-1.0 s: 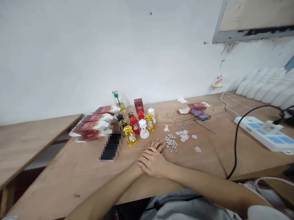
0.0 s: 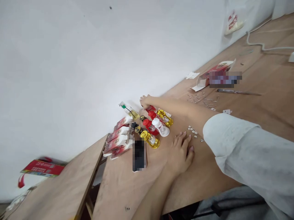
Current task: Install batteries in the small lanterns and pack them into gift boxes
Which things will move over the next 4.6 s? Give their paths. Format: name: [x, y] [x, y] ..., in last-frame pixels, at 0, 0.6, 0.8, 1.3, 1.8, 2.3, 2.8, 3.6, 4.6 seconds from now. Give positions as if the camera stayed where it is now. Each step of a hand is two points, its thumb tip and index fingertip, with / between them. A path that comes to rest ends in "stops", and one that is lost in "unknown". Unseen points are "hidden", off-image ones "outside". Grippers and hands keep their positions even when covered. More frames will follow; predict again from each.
red gift box: [150, 109] [145, 77] [153, 92] [178, 138] [178, 137] [191, 149] [121, 164] [165, 130] [170, 117]
black lantern: hidden hidden hidden hidden hidden [196, 148] [185, 121] hidden [179, 149]
left hand: [192, 149]/[192, 138] [194, 148]/[193, 139] [189, 146]/[184, 132] [165, 140]/[168, 135] [166, 142]/[166, 134] [190, 170]/[174, 143] [117, 178]/[119, 172] [149, 150]/[150, 149] [173, 153]/[169, 156]
right hand: [143, 111]/[141, 104] [145, 79]/[146, 64] unknown

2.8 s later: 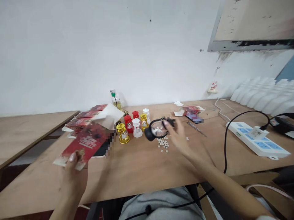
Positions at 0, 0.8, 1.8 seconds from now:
red gift box: [87, 142] [142, 129] [151, 122]
black lantern: [159, 128] hidden [145, 146]
left hand: [81, 150]/[82, 147] [124, 136]/[124, 138] [139, 148]/[135, 149]
right hand: [164, 123]/[164, 123] [134, 145]/[144, 126] [150, 128]/[151, 125]

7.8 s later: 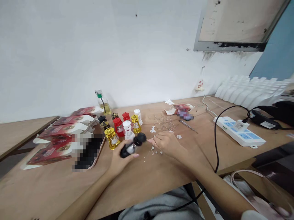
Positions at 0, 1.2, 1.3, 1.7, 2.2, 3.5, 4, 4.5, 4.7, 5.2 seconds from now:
black lantern: [132, 146] [128, 140] [130, 141] [133, 147] [138, 147] [136, 148] [137, 150] [138, 151] [136, 150] [135, 144]
white battery cover: hidden hidden hidden [133, 146] [138, 148] [138, 148] [139, 150] [140, 151] [138, 150] [136, 144]
left hand: [138, 153]/[133, 142] [132, 143]/[124, 136] [134, 145]/[123, 136] [136, 147]/[131, 136] [141, 146]/[135, 131] [139, 150]/[141, 138] [138, 152]/[145, 140] [139, 153]/[145, 142] [138, 152]/[143, 141] [142, 148]/[139, 136]
right hand: [147, 141]/[156, 145] [143, 119]/[144, 117] [143, 117]/[142, 116] [130, 160]/[131, 135] [136, 152]/[132, 145] [136, 149]/[139, 148] [151, 123]/[151, 127] [147, 127]/[149, 129] [151, 127]/[150, 127] [139, 152]/[137, 143]

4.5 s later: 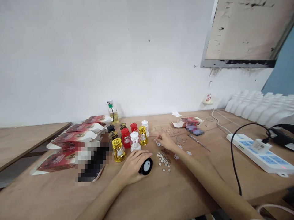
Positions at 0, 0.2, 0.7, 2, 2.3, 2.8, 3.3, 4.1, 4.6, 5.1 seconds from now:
black lantern: [144, 166] [143, 165] [142, 158] [146, 159] [147, 158] [148, 158] [148, 159] [145, 155] [143, 153] [146, 157]
white battery cover: [147, 166] [145, 165] [143, 157] [149, 157] [150, 157] [150, 158] [151, 159] [153, 158] [162, 142] hidden
left hand: [145, 168]/[152, 157] [144, 167]/[151, 154] [149, 163]/[147, 149] [151, 165]/[149, 152] [151, 164]/[150, 152] [150, 165]/[149, 152] [150, 166]/[150, 155] [146, 161]/[146, 151] [142, 159]/[143, 150] [144, 161]/[147, 151]
right hand: [154, 139]/[156, 141] [158, 139]/[157, 139] [146, 167]/[144, 157] [148, 167]/[150, 156] [147, 167]/[151, 154] [147, 167]/[151, 154] [147, 170]/[152, 156] [147, 163]/[153, 158] [158, 144]/[163, 145] [156, 151]/[158, 152]

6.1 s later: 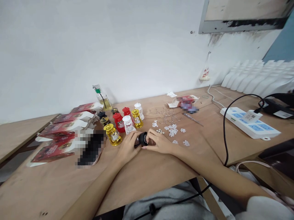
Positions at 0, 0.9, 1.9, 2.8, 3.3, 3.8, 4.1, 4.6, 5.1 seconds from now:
black lantern: [142, 140] [142, 140] [141, 140] [140, 138] [140, 138] [139, 138] [138, 138] [132, 136] [132, 136]
left hand: [141, 143]/[143, 135] [140, 144]/[143, 136] [139, 143]/[142, 135] [138, 143]/[140, 134] [136, 142]/[141, 133] [136, 141]/[140, 133] [134, 141]/[140, 133] [132, 138]/[141, 131] [131, 137]/[140, 132]
right hand: [143, 148]/[148, 143] [143, 150]/[148, 141] [142, 148]/[148, 140] [142, 147]/[147, 138] [144, 146]/[146, 140] [144, 146]/[146, 140] [145, 145]/[145, 142] [141, 155]/[144, 146] [149, 139]/[153, 131]

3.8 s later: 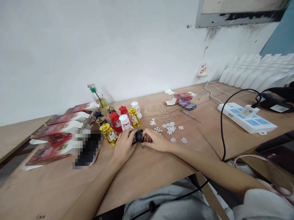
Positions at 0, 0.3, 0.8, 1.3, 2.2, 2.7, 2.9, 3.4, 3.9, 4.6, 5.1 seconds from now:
black lantern: [137, 137] [136, 137] [130, 135] [130, 135] [135, 137] [134, 135] [137, 136] [139, 135] [133, 130] stops
left hand: [134, 140]/[138, 131] [131, 140]/[138, 131] [130, 137]/[138, 130] [128, 137]/[137, 130] [135, 139]/[143, 135] [142, 144]/[147, 138] [145, 146]/[152, 140] [146, 154]/[157, 152] [141, 146]/[149, 144] [141, 145]/[148, 132] [142, 145]/[148, 132]
right hand: [142, 145]/[144, 139] [143, 144]/[143, 140] [139, 154]/[142, 145] [147, 137]/[151, 129] [143, 139]/[137, 135] [148, 139]/[144, 131] [149, 139]/[145, 132] [148, 140]/[141, 134] [147, 139]/[142, 133] [146, 140]/[143, 131] [146, 140]/[142, 134]

